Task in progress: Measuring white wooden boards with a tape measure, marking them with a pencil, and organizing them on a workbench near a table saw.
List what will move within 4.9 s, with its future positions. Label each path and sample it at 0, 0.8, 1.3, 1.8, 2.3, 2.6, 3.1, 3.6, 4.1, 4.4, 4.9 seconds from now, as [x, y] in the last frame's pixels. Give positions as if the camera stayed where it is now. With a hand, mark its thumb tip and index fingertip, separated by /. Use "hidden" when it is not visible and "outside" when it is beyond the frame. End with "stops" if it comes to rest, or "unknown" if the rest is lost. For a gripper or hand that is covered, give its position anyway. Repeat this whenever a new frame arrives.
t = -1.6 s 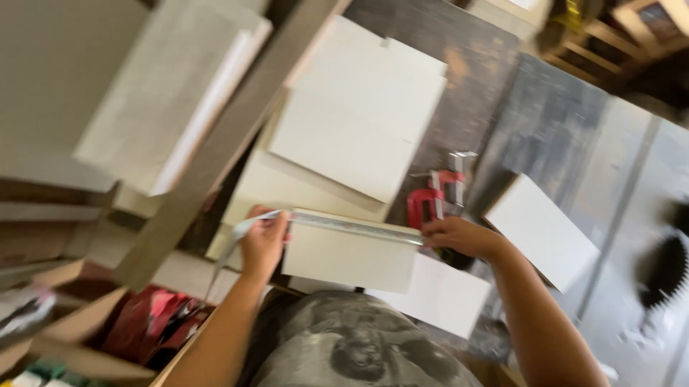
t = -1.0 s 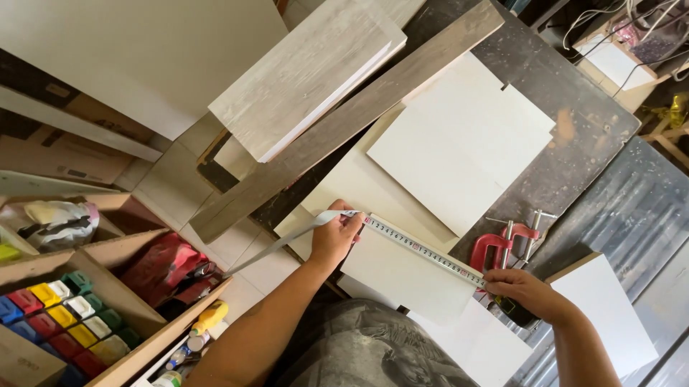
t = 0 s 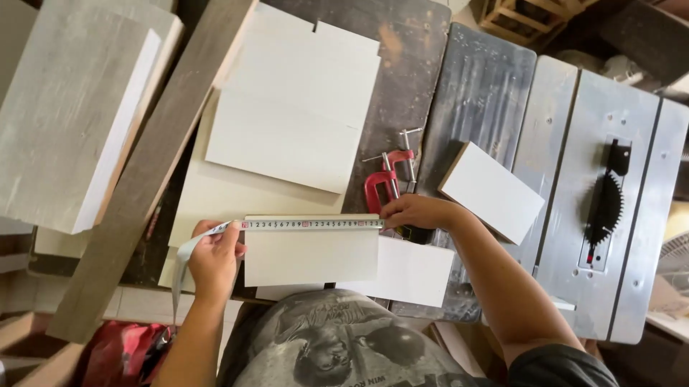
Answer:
black and yellow tape measure: [417, 231] [418, 234] [422, 290] [416, 294] [414, 293] [415, 292] [415, 293] [413, 292] [416, 296] [414, 311] [364, 344]
left hand: [236, 227]/[231, 232] [236, 227]/[229, 230] [237, 281]/[231, 286] [235, 288]/[229, 294] [236, 286]/[230, 290] [233, 284]/[228, 290] [236, 287]/[230, 291] [235, 286]/[230, 292] [236, 287]/[230, 294] [255, 303]/[257, 304] [302, 341]/[302, 313]
right hand: [384, 227]/[378, 225] [387, 228]/[381, 229] [388, 279]/[384, 282] [384, 281]/[379, 285] [383, 280]/[376, 276] [383, 282]/[376, 281] [384, 283]/[377, 281] [382, 281]/[379, 281] [383, 286]/[380, 288] [383, 292]/[389, 299] [333, 321]/[327, 318]

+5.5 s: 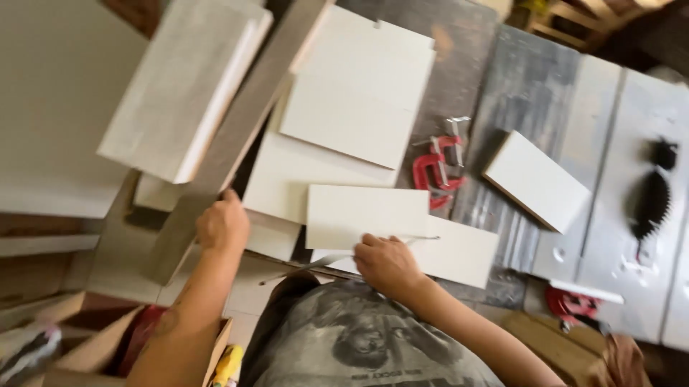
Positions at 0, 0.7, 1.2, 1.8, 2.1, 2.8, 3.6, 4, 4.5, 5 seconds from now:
white and pink pencil: hidden hidden hidden [241, 224] [397, 207] [415, 198] [494, 240] [491, 239] [486, 208] [405, 186]
small white rectangular board: [367, 219] [368, 217] [370, 217] [370, 217] [365, 213] [357, 213] [343, 213] [341, 211] [337, 210] [371, 217]
left hand: [232, 208]/[230, 202] [226, 204]/[224, 214] [230, 212]/[224, 211] [264, 220]/[264, 218] [417, 206]/[416, 205] [428, 196]/[429, 198] [505, 245]/[504, 243] [501, 242]/[502, 242] [495, 216]/[495, 220] [383, 256]/[416, 198]
right hand: [357, 258]/[362, 259] [356, 254]/[357, 253] [357, 251]/[359, 253] [360, 251]/[360, 252] [353, 254]/[357, 257] [355, 257]/[355, 259] [345, 256]/[339, 223] [349, 254]/[347, 219] [342, 256]/[335, 224] [363, 272]/[363, 272]

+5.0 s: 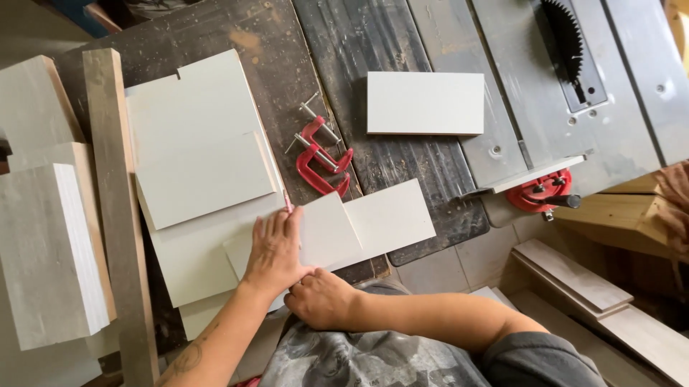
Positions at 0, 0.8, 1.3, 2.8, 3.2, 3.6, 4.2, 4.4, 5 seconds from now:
black and yellow tape measure: hidden [484, 242] [474, 160] [308, 329] [256, 359] [337, 329] [308, 290] [314, 281] [316, 273]
white and pink pencil: [287, 202] [379, 157] [355, 119] [224, 328] [197, 358] outside [138, 353] [186, 324] [142, 331]
small white rectangular board: [294, 240] [378, 228] stops
white board with brown edges: [425, 103] [425, 103] [419, 100] [245, 260] stops
left hand: [316, 273]/[299, 209] [404, 209]/[387, 145] [373, 133]/[360, 112] [253, 354]/[240, 331] outside/[212, 369] outside [143, 336]/[155, 327] [186, 309]/[207, 311] [119, 305]/[140, 295]
right hand: [298, 303]/[301, 301] [478, 207]/[476, 209] [474, 128]/[462, 137] [280, 295]/[287, 291] [171, 311]/[201, 305] [309, 276]/[321, 271] [281, 268]/[295, 277] [273, 275]/[287, 286] [287, 259]/[302, 271]

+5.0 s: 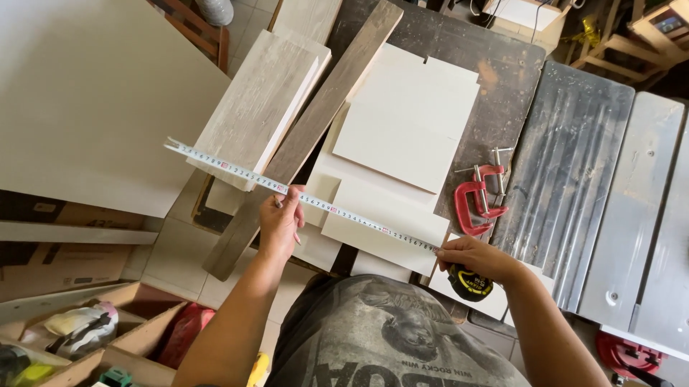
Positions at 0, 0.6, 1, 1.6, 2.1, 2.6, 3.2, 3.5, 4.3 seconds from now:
black and yellow tape measure: [469, 283] [500, 281] [456, 265] [470, 257] [472, 257] [476, 254] stops
white and pink pencil: [287, 218] [147, 166] [226, 177] [315, 190] [320, 185] [323, 181] [322, 178] [324, 178] hidden
left hand: [293, 187]/[302, 191] [119, 107]/[143, 123] [331, 209]/[327, 215] [336, 181]/[332, 200] [340, 179]/[331, 198] [346, 177]/[333, 195] [346, 177]/[336, 191] [346, 176]/[335, 193] [346, 180]/[335, 196]
right hand: [436, 253]/[441, 270] [466, 260]/[468, 276] [426, 241]/[427, 255] [446, 237]/[449, 241] [448, 236]/[447, 246] [454, 235]/[455, 249] stops

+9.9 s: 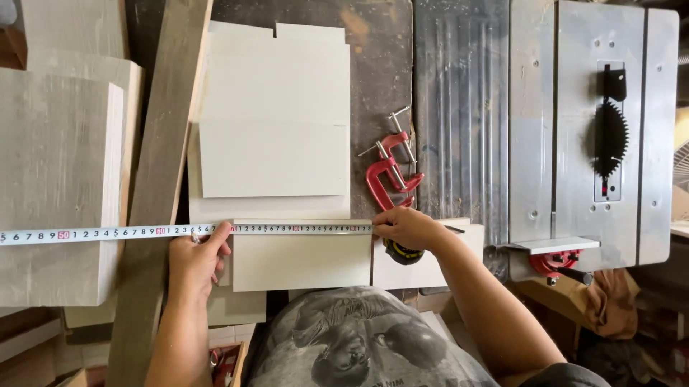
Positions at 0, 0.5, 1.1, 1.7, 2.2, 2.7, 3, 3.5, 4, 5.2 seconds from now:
black and yellow tape measure: [404, 252] [405, 253] [401, 303] [399, 304] [398, 305] [400, 304] [398, 298] [403, 299] [404, 300] [397, 315]
white and pink pencil: [197, 240] [197, 243] hidden hidden hidden hidden hidden [200, 294] [201, 299] [353, 240]
left hand: [229, 224]/[228, 252] [229, 225]/[228, 254] [227, 276]/[221, 307] [224, 279]/[223, 307] [222, 279]/[224, 307] [224, 279]/[227, 306] [227, 277]/[228, 300] [225, 278]/[227, 305] [224, 280]/[227, 308] [364, 239]/[367, 236]
right hand: [377, 232]/[373, 238] [373, 234]/[371, 239] [371, 281]/[370, 289] [370, 280]/[367, 286] [370, 280]/[366, 286] [371, 281]/[367, 288] [369, 279]/[367, 278] [369, 279]/[366, 282] [370, 282]/[370, 289] [370, 299]/[368, 296]

